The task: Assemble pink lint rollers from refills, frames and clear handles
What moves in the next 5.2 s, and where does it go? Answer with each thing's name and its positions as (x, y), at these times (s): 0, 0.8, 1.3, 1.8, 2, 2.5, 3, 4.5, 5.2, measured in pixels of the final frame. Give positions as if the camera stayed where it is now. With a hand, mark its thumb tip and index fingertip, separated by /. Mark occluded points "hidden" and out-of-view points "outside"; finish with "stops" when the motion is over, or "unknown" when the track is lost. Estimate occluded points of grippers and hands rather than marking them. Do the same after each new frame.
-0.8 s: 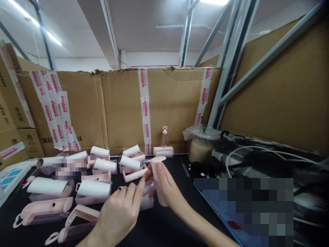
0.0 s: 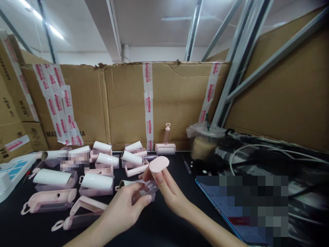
pink roller frame: (159, 169) (163, 229) (151, 225) stops
clear handle with heart loop: (145, 191) (147, 237) (125, 228) stops
white refill roll: (126, 185) (138, 189) (150, 170) (132, 174) (134, 176) (135, 179) (135, 180) (130, 172) (130, 170)
translucent purple roller cover: hidden (138, 199) (153, 186) stops
round pink end cap: hidden hidden (148, 186) (147, 186) (146, 186) (139, 167) (138, 169) (116, 172) (115, 171)
round pink end cap: hidden hidden hidden hidden hidden hidden hidden (154, 183) (149, 176)
left hand: (150, 195)/(152, 191) (147, 237)/(150, 231) (140, 190)/(136, 179) (136, 175)/(130, 167) (139, 180)/(134, 172) (140, 184)/(136, 173) (140, 185)/(137, 174) (127, 168)/(125, 164) (126, 167)/(124, 164)
right hand: (156, 173)/(147, 177) (149, 202)/(142, 181) (150, 177)/(145, 166) (147, 184)/(155, 182) (149, 182)/(152, 182) (147, 172)/(145, 170) (146, 179)/(139, 171) (154, 180)/(153, 180) (153, 175)/(152, 176)

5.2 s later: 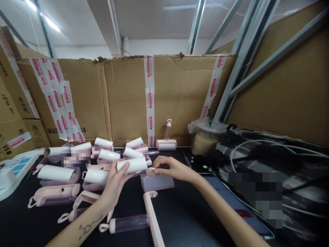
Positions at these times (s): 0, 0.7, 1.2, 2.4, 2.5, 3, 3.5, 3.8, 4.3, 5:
pink roller frame: (153, 221) (153, 221) (154, 218) (153, 204) (150, 205) (136, 181) (136, 183) (139, 187) (140, 190) (155, 166)
clear handle with heart loop: (129, 223) (129, 223) (138, 223) (130, 222) (129, 221) (124, 204) (131, 207) (137, 208) (137, 211) (168, 143)
white refill roll: (132, 165) (137, 168) (164, 155) (153, 190) (152, 191) (138, 165) (136, 171) (139, 175) (139, 178) (160, 178)
round pink end cap: (151, 172) (152, 165) (168, 139) hidden hidden (155, 168) (153, 173) (154, 177) (155, 181) hidden
left hand: (128, 162)/(126, 160) (131, 164)/(131, 162) (147, 233)/(146, 200) (146, 179)/(139, 169) (147, 180)/(141, 170) (132, 161)/(125, 157) (130, 161)/(130, 160) (133, 166)/(134, 165) (133, 168)/(132, 167) (144, 190)/(142, 168)
right hand: (155, 170)/(153, 171) (151, 161)/(145, 158) (169, 144)/(159, 144) (144, 168)/(141, 171) (147, 164)/(143, 173) (153, 161)/(150, 171) (151, 164)/(150, 176) (152, 168)/(161, 179) (154, 170)/(166, 182) (160, 165)/(157, 165)

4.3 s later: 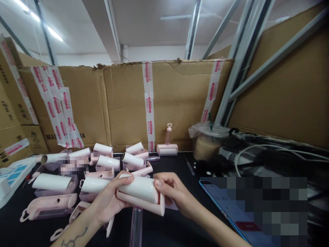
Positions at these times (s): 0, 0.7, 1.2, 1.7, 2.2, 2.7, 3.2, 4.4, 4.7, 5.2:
pink roller frame: (139, 202) (155, 175) (152, 184) (153, 189) (169, 184) (171, 153) stops
clear handle with heart loop: (136, 228) (169, 150) (161, 166) (157, 169) (173, 163) (173, 140) stops
white refill roll: (139, 188) (161, 188) (156, 194) (157, 200) (171, 193) (172, 159) stops
translucent purple roller cover: (170, 204) (170, 204) (157, 203) (157, 210) (171, 198) (172, 162) stops
pink roller frame: (144, 172) (144, 172) (144, 172) (144, 172) (144, 172) (144, 172) (137, 177) (150, 170) stops
left hand: (133, 177)/(131, 175) (144, 201)/(142, 175) (142, 201)/(137, 172) (143, 208)/(138, 176) (148, 208)/(134, 171) (147, 201)/(136, 174) (138, 186)/(131, 169) (136, 182)/(136, 175) stops
right hand: (154, 179)/(168, 192) (161, 173)/(158, 172) (159, 182)/(156, 180) (157, 189)/(158, 187) (170, 179)/(171, 176) (170, 146)/(171, 143) (149, 164)/(147, 159) (151, 167)/(146, 157) (151, 167)/(145, 158) (149, 173)/(144, 158)

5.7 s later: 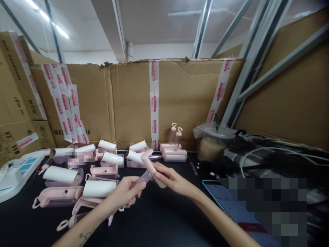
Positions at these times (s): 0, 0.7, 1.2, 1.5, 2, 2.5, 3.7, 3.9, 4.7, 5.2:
pink roller frame: (153, 170) (156, 175) (153, 201) (152, 201) (156, 203) stops
clear handle with heart loop: (141, 183) (146, 191) (144, 218) (143, 217) (138, 223) stops
white refill roll: (135, 158) (135, 158) (135, 158) (158, 171) (147, 173) (148, 184) (141, 177) (141, 178) (128, 166) (129, 167)
translucent purple roller cover: (134, 165) (134, 165) (137, 166) (158, 179) (161, 181) stops
round pink end cap: hidden hidden hidden hidden hidden (159, 175) (136, 164) (127, 171) (112, 168) (112, 170)
round pink end cap: hidden hidden hidden hidden hidden hidden hidden (164, 173) (144, 163) (145, 164)
left hand: (146, 180)/(145, 187) (151, 191)/(152, 193) (149, 205)/(139, 219) (145, 210)/(136, 217) (145, 183)/(137, 166) (149, 189)/(143, 184) (145, 187)/(139, 169) (144, 185)/(131, 161) (127, 165)/(121, 155) (130, 168)/(121, 156)
right hand: (155, 174)/(147, 170) (158, 178)/(149, 169) (151, 167)/(149, 164) (167, 181)/(162, 166) (154, 166)/(145, 157) (155, 178)/(160, 178) (158, 168)/(162, 169) (160, 178)/(165, 178) (148, 172)/(148, 165) (146, 177)/(145, 166)

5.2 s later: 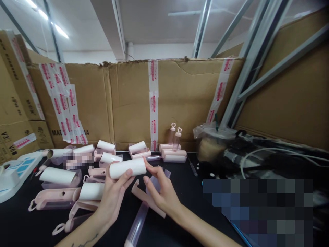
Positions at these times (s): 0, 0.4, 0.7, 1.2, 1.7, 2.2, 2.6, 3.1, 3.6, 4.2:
pink roller frame: (148, 201) (148, 201) (148, 201) (153, 197) (147, 191) (150, 193) (146, 204) (142, 193) (141, 197) (140, 199)
clear handle with heart loop: (137, 225) (137, 225) (137, 225) (136, 208) (127, 220) (134, 205) (124, 225) (139, 223) (139, 224) hidden
white refill roll: (127, 169) (167, 171) (169, 198) (166, 173) (153, 174) (157, 179) (152, 188) (140, 179) (139, 183) (138, 185)
round pink end cap: (111, 172) (164, 188) hidden hidden hidden hidden hidden hidden hidden hidden
round pink end cap: (144, 165) (169, 154) (161, 174) (162, 153) (143, 158) (141, 169) hidden hidden hidden hidden
left hand: (129, 169)/(120, 157) (150, 213)/(138, 172) (146, 218)/(140, 179) (144, 205)/(137, 165) (145, 190)/(131, 163) (148, 194)/(133, 165) (136, 173)/(133, 165) (130, 168)/(133, 166) (133, 171)/(134, 171) (132, 172)/(133, 174)
right hand: (145, 178)/(144, 167) (167, 157)/(164, 153) (159, 178)/(156, 175) (162, 157)/(162, 151) (149, 172)/(148, 157) (151, 175)/(149, 169) (143, 185)/(144, 178) (155, 164)/(156, 185) (153, 173)/(157, 186) (150, 175)/(157, 186)

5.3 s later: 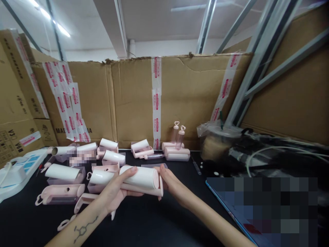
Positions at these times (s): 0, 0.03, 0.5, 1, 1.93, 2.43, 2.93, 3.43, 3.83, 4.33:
pink roller frame: (141, 190) (141, 190) (144, 192) (147, 197) (144, 182) (147, 183) (143, 173) (136, 168) (141, 179) (142, 184)
clear handle with heart loop: hidden hidden hidden hidden hidden hidden (185, 215) (169, 178) (164, 175) (168, 182)
white refill roll: (139, 177) (139, 177) (141, 179) (143, 183) (142, 170) (144, 171) (134, 168) (128, 165) (131, 180) (131, 184)
left hand: (135, 167)/(136, 168) (135, 167)/(135, 168) (137, 169)/(139, 170) (137, 172)/(139, 173) (135, 169)/(137, 165) (134, 169)/(136, 166) (134, 170)/(139, 166) (134, 165)/(132, 159) (137, 172)/(134, 164) (137, 176)/(136, 174)
right hand: (157, 165)/(152, 181) (158, 164)/(152, 180) (153, 174)/(149, 180) (155, 179)/(157, 188) outside unknown

